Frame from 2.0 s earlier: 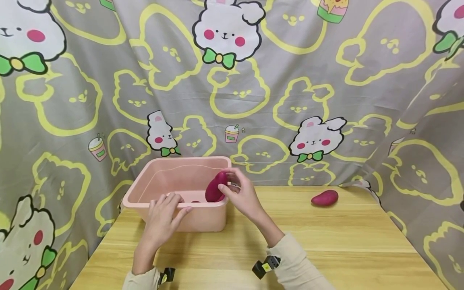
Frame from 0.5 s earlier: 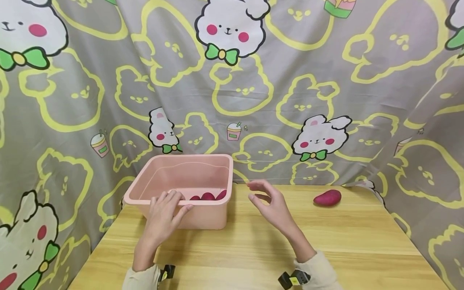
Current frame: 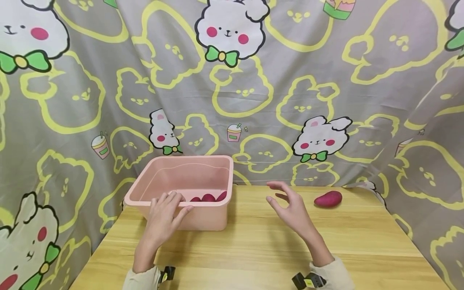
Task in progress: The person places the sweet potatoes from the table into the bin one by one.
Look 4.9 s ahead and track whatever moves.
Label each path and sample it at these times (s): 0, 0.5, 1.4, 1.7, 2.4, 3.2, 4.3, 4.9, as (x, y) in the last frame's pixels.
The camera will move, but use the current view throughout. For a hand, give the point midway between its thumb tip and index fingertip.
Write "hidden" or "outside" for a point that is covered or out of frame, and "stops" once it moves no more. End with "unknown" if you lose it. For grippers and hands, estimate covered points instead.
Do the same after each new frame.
right hand: (268, 192) (286, 187) (306, 188) (312, 189) (319, 194) (321, 202) (327, 204) (325, 204)

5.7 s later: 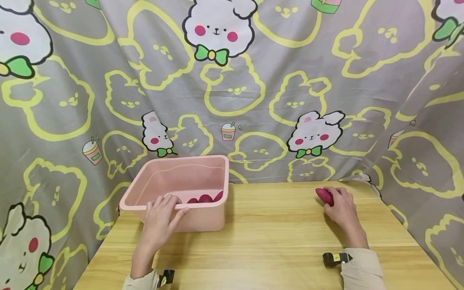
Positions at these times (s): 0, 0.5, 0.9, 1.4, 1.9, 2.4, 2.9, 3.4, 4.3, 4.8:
purple sweet potato: (326, 197) (328, 194) (328, 192) (328, 192) (326, 190) (325, 189) (324, 186) (323, 185) (317, 181) (313, 179)
right hand: (328, 198) (329, 193) (329, 192) (329, 190) (329, 188) (327, 185) (327, 183) (326, 181) (320, 177) (316, 177)

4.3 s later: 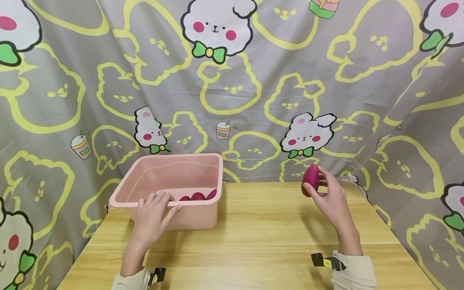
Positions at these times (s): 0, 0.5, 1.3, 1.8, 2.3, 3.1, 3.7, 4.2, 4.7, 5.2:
purple sweet potato: (310, 180) (306, 179) (299, 177) (296, 177) (291, 177) (281, 180) (275, 181) (271, 181) (268, 182) (264, 183)
right hand: (313, 177) (309, 177) (302, 177) (298, 177) (294, 177) (284, 178) (278, 181) (275, 182) (274, 182) (269, 185)

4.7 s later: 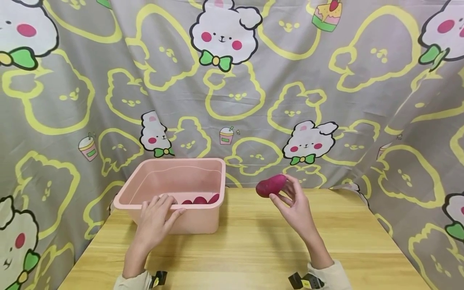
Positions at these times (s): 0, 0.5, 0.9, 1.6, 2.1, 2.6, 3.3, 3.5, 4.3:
purple sweet potato: (271, 186) (267, 187) (262, 188) (249, 186) (236, 181) (224, 179) (214, 180) (211, 181) (201, 197)
right hand: (276, 187) (272, 190) (267, 190) (254, 187) (242, 182) (229, 178) (217, 179) (213, 180) (212, 188)

